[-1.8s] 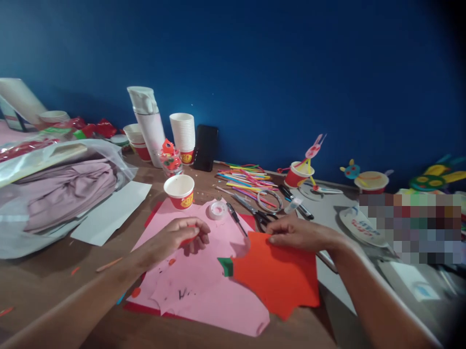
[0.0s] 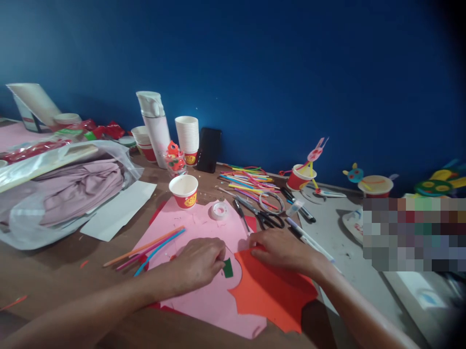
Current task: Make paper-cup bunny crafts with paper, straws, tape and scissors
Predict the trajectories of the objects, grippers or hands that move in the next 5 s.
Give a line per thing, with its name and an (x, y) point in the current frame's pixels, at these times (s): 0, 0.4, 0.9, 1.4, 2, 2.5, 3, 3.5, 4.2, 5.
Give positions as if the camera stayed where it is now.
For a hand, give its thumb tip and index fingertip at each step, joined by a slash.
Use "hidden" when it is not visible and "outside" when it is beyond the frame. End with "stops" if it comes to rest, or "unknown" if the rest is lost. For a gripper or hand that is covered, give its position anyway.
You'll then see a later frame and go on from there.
red paper sheet: (251, 224) (251, 224) (251, 224) (251, 224) (251, 224) (250, 227) (249, 222) (258, 235) (259, 221) (266, 213)
red and white paper cup: (183, 190) (183, 190) (183, 190) (183, 190) (183, 190) (183, 190) (149, 187) (151, 189) (156, 186) (155, 188)
orange paper circle: hidden hidden hidden (209, 233) (253, 270) (261, 281) (261, 281) (261, 281) hidden hidden
pink paper sheet with cut edges: (211, 291) (207, 290) (201, 289) (201, 289) (201, 289) (201, 289) (201, 289) (201, 289) (217, 256) (220, 242)
small tape roll: (219, 209) (219, 209) (219, 209) (219, 209) (219, 209) (219, 209) (219, 209) (219, 209) (201, 225) (204, 217)
left hand: (219, 261)/(219, 265) (223, 248)/(224, 253) (222, 232)/(229, 238) (215, 217)/(226, 216) (193, 200)/(203, 196) (194, 201)/(176, 167) (156, 191)/(142, 170) (157, 193)/(145, 173) (164, 193)/(147, 170) (162, 202)/(142, 171)
right hand: (258, 248)/(254, 251) (254, 249)/(254, 249) (248, 232)/(255, 235) (250, 229)/(252, 235) (260, 255)/(260, 264) (257, 219)/(252, 221) (252, 227)/(252, 222) (254, 215)/(249, 213) (262, 198)/(254, 196) (269, 194)/(262, 190)

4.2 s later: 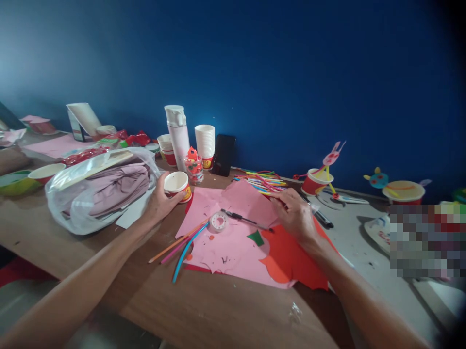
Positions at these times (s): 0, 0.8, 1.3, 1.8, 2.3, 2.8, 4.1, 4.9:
red paper sheet: (273, 221) (280, 214) (284, 216) (283, 215) (282, 214) (281, 213) (275, 205) (246, 193)
pink paper sheet with cut edges: (237, 242) (238, 233) (246, 237) (244, 227) (249, 236) (247, 244) stops
left hand: (184, 192)/(171, 172) (184, 200)/(168, 172) (211, 253)/(217, 248) (205, 238)/(209, 241) (200, 251)/(208, 253) (206, 255)/(208, 262) (233, 199)/(232, 185) (239, 204)/(238, 206)
right hand: (275, 199)/(268, 197) (282, 196)/(276, 193) (280, 198)/(276, 196) (278, 203)/(273, 199) (282, 198)/(279, 198) (278, 199)/(275, 199) (276, 200)/(271, 201) (281, 195)/(275, 196)

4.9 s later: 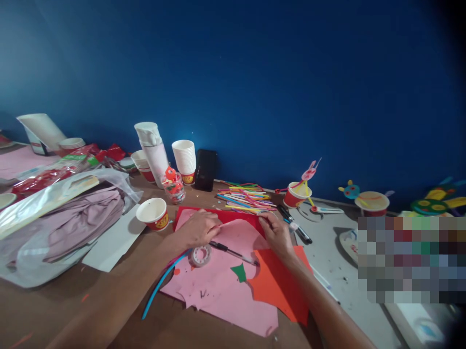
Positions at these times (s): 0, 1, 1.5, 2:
red paper sheet: (227, 217) (247, 204) (261, 174) (244, 191)
pink paper sheet with cut edges: (224, 276) (227, 292) (225, 286) (222, 288)
blue bendy straw: (160, 282) (160, 282) (160, 282) (168, 312)
left hand: (220, 229)/(220, 231) (217, 234)/(215, 240) (201, 236)/(204, 220) (175, 312)/(172, 305)
right hand: (262, 218)/(256, 217) (300, 203)/(298, 199) (338, 206)/(337, 198) (320, 199)/(320, 190)

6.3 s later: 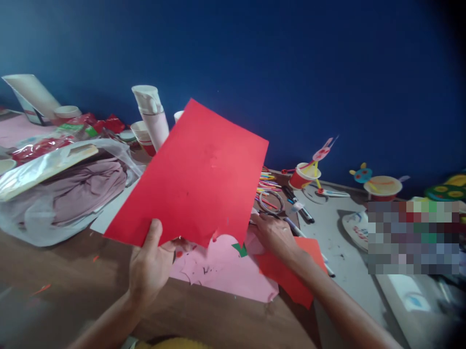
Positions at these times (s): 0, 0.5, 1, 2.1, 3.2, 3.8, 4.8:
red paper sheet: (200, 179) (216, 213) (220, 223) (219, 226) stops
black and clear pen: hidden hidden (293, 196) (186, 265) (229, 212) (219, 211) (224, 217)
black pen cap: hidden hidden hidden hidden (219, 195) (211, 198) (200, 216)
small glue bottle with white end: (296, 207) (296, 207) hidden (196, 258) (193, 272) stops
left hand: (160, 218)/(166, 209) (195, 240)/(201, 242) (202, 251)/(206, 256) (193, 269)/(201, 262) (194, 276)/(201, 270) (193, 279)/(200, 264) (195, 219)/(198, 215)
right hand: (254, 225)/(251, 220) (276, 219)/(268, 214) (293, 205)/(298, 200) (194, 276)/(191, 258) (235, 213)/(227, 209) (225, 223)/(224, 222) (228, 222)/(222, 214)

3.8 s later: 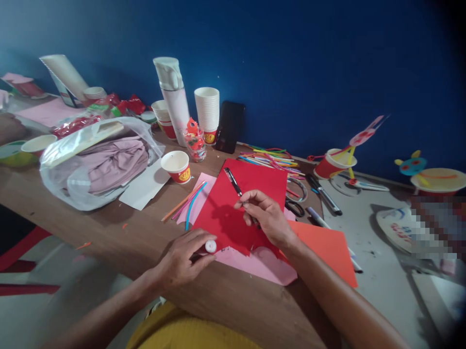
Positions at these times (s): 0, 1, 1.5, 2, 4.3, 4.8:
black and clear pen: (239, 191) (245, 197) (341, 170) (275, 181) (200, 215) (194, 225)
black pen cap: (231, 177) (220, 196) (193, 189) hidden (213, 175) (213, 175)
left hand: (210, 253)/(217, 240) (215, 196)/(217, 194) (199, 193)/(201, 197) (211, 193)/(215, 183) unknown
right hand: (245, 204)/(244, 202) (250, 201)/(242, 193) (314, 166)/(304, 174) (272, 179)/(266, 175) (190, 225)/(202, 237) (190, 234)/(199, 237)

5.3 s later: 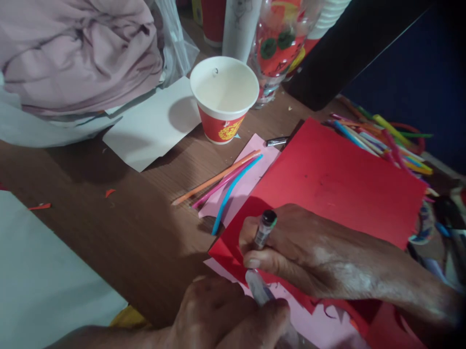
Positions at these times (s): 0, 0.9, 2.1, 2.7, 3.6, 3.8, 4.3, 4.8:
black and clear pen: (264, 231) outside outside outside outside (332, 343) (342, 321) (342, 314)
small glue bottle with white end: (260, 289) (281, 331) (277, 324) (285, 335) (281, 339) (285, 345) (280, 346) (283, 337)
left hand: (280, 325)/(281, 301) (275, 325)/(289, 318) (271, 323)/(281, 309) (286, 345)/(284, 310) (280, 344)/(286, 321) outside/(283, 333) outside/(288, 324) (280, 344)/(286, 321)
right hand: (249, 264)/(270, 284) (314, 348)/(300, 334) outside outside outside outside/(290, 328) (336, 338)/(294, 318) (337, 331)/(299, 316)

